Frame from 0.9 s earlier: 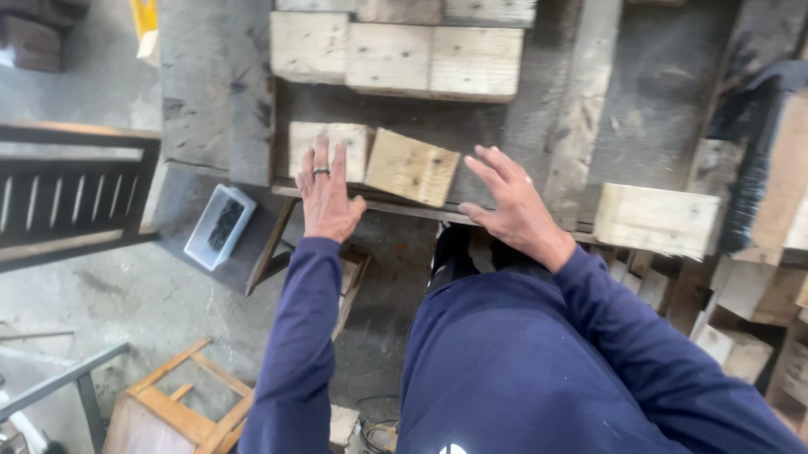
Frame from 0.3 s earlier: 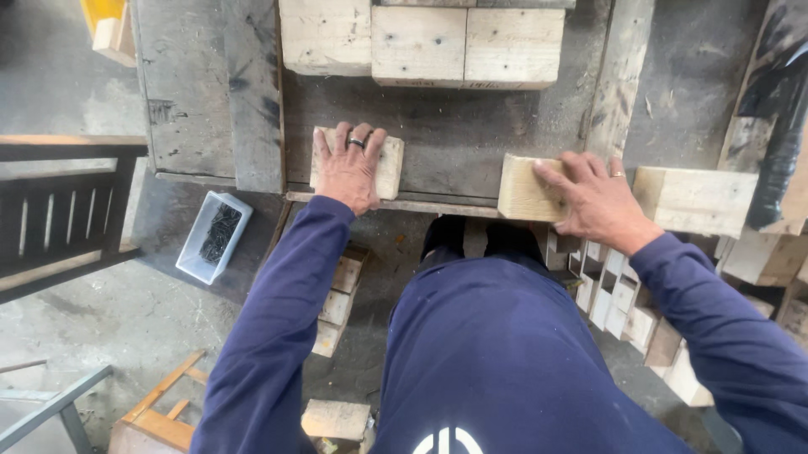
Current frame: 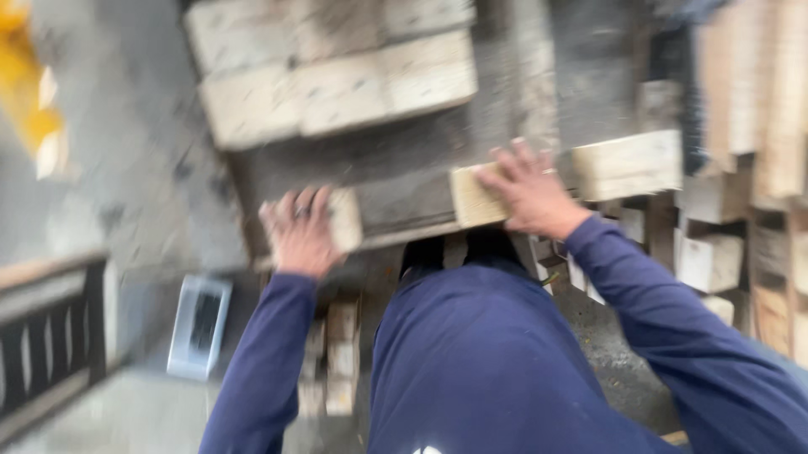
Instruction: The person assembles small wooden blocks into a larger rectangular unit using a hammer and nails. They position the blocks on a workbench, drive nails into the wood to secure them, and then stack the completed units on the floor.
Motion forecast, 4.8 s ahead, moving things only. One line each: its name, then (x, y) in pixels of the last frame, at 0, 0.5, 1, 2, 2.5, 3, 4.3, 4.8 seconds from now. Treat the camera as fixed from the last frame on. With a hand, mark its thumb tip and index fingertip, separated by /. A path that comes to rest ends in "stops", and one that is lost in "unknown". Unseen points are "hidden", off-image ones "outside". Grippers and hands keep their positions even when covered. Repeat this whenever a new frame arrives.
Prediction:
pale wooden block: (316, 223) (299, 233) (299, 233) (299, 233) (299, 233) hidden hidden hidden
yellowish wooden block: (495, 193) (472, 202) stops
pale yellow wooden plank: (785, 88) (785, 88) (785, 88) (781, 41) outside (747, 31) (773, 89) (722, 93)
whitish wooden plank: (750, 76) (750, 76) (750, 76) (750, 76) (750, 76) (750, 76) outside outside
left hand: (346, 258)/(322, 189) (558, 224)/(559, 184) (684, 179)/(689, 151) (663, 173)/(662, 156) (670, 176)/(669, 164) (667, 187)/(671, 173) (767, 102)/(705, 114) (727, 110)/(679, 114)
right hand: (512, 227)/(478, 172) (499, 232)/(510, 182) (720, 192)/(744, 173) (718, 177)/(748, 156) outside (709, 136)/(757, 119) (755, 199)/(732, 184) (696, 140)/(696, 134)

